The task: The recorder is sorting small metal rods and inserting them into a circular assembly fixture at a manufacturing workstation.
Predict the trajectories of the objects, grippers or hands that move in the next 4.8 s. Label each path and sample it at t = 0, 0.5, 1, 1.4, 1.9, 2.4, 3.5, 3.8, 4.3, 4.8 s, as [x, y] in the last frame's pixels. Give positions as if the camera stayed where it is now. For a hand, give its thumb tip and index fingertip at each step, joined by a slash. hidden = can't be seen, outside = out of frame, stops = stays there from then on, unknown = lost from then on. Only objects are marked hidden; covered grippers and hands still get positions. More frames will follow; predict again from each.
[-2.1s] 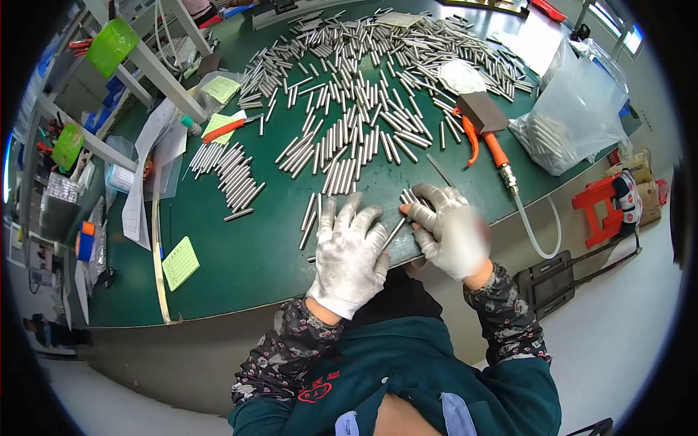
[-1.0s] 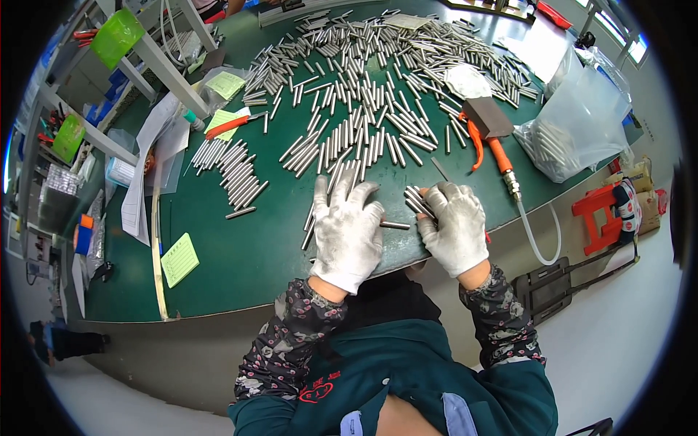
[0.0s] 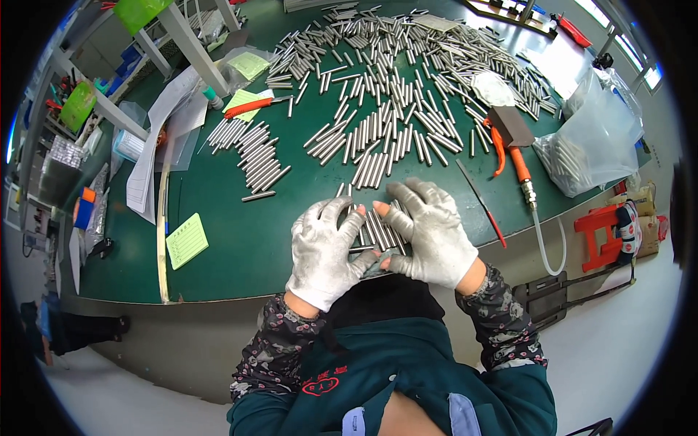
row of metal rods: [384, 229] [375, 229] [379, 232] [396, 225] [396, 225] [387, 233] [364, 232] [365, 235] [368, 234] [371, 239]
metal rod: [362, 249] [362, 249] [362, 249] [350, 244] [340, 238] [356, 244] hidden hidden hidden hidden
metal rod: hidden hidden hidden [426, 194] [442, 224] hidden hidden hidden hidden hidden
left hand: [370, 255]/[359, 211] [362, 254]/[344, 209] [343, 250]/[328, 227] [342, 251]/[334, 237] [335, 250]/[322, 255] [336, 232]/[328, 211] [330, 223]/[320, 206] [337, 234]/[344, 209] [347, 273]/[346, 209] [366, 264]/[361, 221]
right hand: [385, 255]/[386, 203] [374, 264]/[373, 206] [376, 260]/[371, 213] [417, 219]/[425, 171] [443, 215]/[438, 211] [382, 272]/[371, 212] [358, 254]/[350, 220] [364, 270]/[360, 245] [384, 271]/[379, 205] [380, 265]/[377, 208]

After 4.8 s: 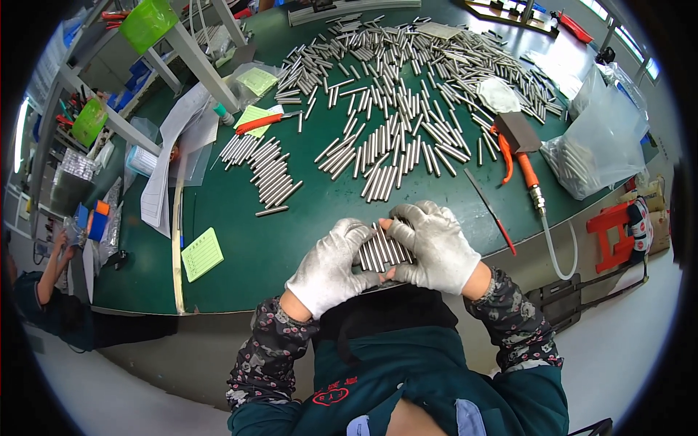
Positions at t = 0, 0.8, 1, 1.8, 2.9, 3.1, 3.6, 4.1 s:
row of metal rods: [382, 251] [395, 243] [395, 243] [395, 243] [397, 256] [402, 251] [401, 250] hidden
small bunch of metal rods: [380, 182] [376, 180] [382, 180] [337, 244] hidden hidden hidden hidden
small bunch of metal rods: hidden hidden hidden hidden hidden hidden [443, 151] [433, 178]
left hand: [377, 275]/[371, 233] [379, 193]/[363, 182] [380, 193]/[363, 179] [339, 258]/[322, 232] [385, 286]/[390, 241] stops
right hand: [391, 276]/[387, 220] [408, 200]/[394, 185] [417, 206]/[404, 193] [455, 223]/[455, 218] [407, 274]/[402, 228] [432, 193]/[438, 174] [442, 158]/[444, 152] [442, 177]/[430, 167]

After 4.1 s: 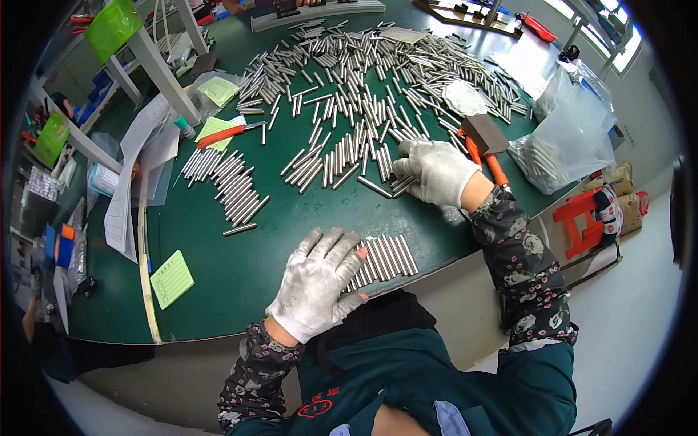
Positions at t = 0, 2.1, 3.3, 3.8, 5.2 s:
small bunch of metal rods: [384, 162] [384, 165] [392, 167] [434, 228] hidden
right hand: [412, 182]/[399, 173] [396, 161]/[385, 158] [394, 174]/[403, 170] [435, 231]/[437, 217] [446, 208]/[445, 198]

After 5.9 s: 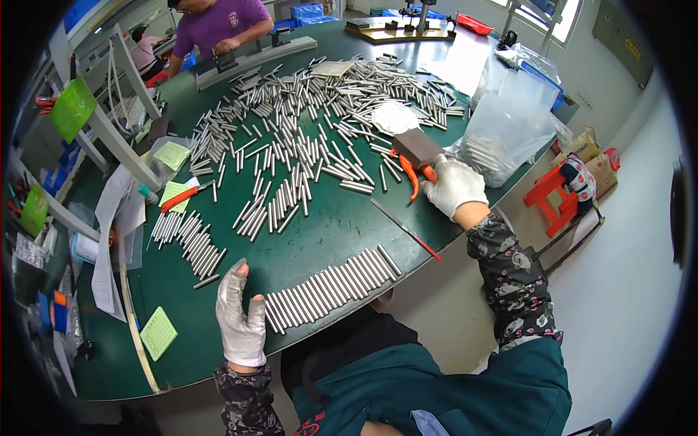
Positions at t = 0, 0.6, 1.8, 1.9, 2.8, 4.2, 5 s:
orange air blow gun: [423, 170] [423, 170] [434, 353] [435, 352] [467, 325] [444, 339] [437, 345]
brown sanding sponge: [418, 147] [425, 116] [437, 127] stops
row of metal rods: [330, 289] [330, 289] [330, 289] [330, 289] [356, 284] [354, 286] [335, 287]
left hand: [263, 299]/[240, 267] [268, 296]/[248, 268] [381, 354]/[368, 340] [392, 352]/[382, 333] [367, 321]/[380, 252] [363, 317]/[383, 251] [321, 344]/[328, 272]
right hand: [429, 184]/[441, 169] [423, 139]/[437, 115] [441, 378]/[418, 357] [439, 386]/[416, 367] [460, 349]/[462, 342] [444, 359]/[447, 351] [437, 363]/[435, 351]

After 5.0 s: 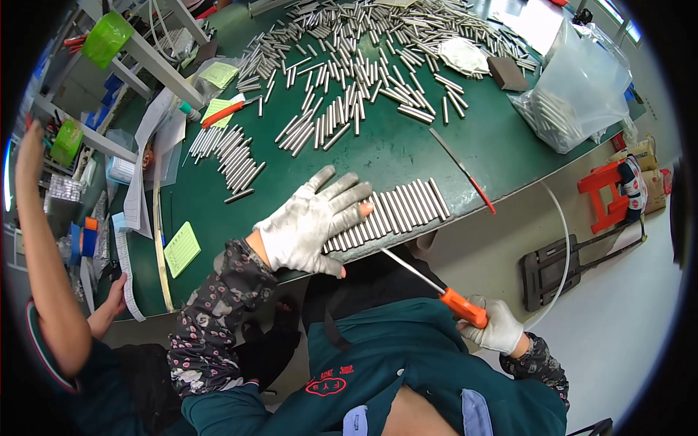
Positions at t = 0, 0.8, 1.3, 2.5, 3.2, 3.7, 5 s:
orange air blow gun: [465, 308] [456, 306] [455, 304] [436, 306] [468, 305] [524, 268] [495, 84]
left hand: [348, 279]/[371, 200] [352, 278]/[369, 202] [339, 279]/[357, 185] [324, 284]/[333, 205] [355, 285]/[366, 209] [355, 266]/[365, 188] [413, 288]/[435, 228]
right hand: [461, 328]/[463, 315] [451, 329]/[452, 318] [446, 330]/[451, 315] [432, 332]/[433, 315] [459, 327]/[464, 318] [503, 288]/[503, 275] [500, 104]/[503, 89]

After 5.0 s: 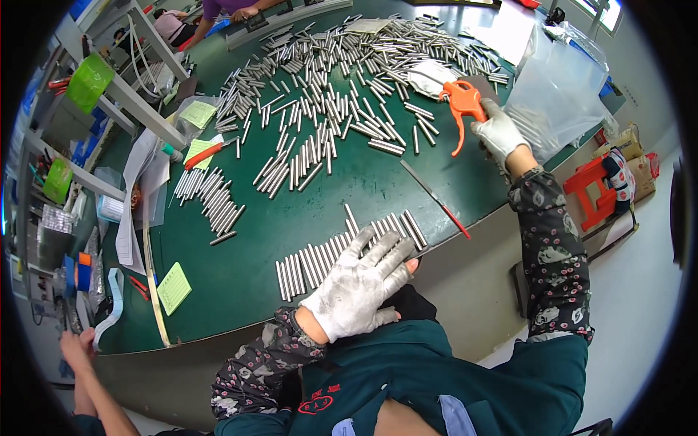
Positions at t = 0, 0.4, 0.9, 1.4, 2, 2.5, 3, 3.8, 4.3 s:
orange air blow gun: [466, 105] [449, 118] stops
brown sanding sponge: [481, 87] [481, 87] [481, 87] [481, 87] [481, 87] [481, 87] [481, 87] [466, 86] [366, 118]
row of metal rods: [345, 253] [358, 249] [362, 248] [371, 247] [366, 243] [349, 254] stops
metal rod: hidden hidden hidden hidden hidden [341, 215] [323, 214] [270, 211] [272, 197]
left hand: [394, 316]/[410, 258] [376, 271]/[359, 206] [375, 270]/[360, 212] [375, 271]/[364, 217] [361, 242]/[354, 207] [344, 220]/[347, 211] [322, 211]/[324, 208] [268, 205]/[267, 203] [265, 196]/[270, 193]
right hand: [471, 125]/[474, 108] [469, 145]/[471, 120] [438, 248]/[444, 205] [410, 254]/[398, 209] [402, 242]/[387, 198] [386, 233]/[369, 177] [406, 217]/[398, 164] [468, 97]/[477, 83] [385, 144]/[381, 89]

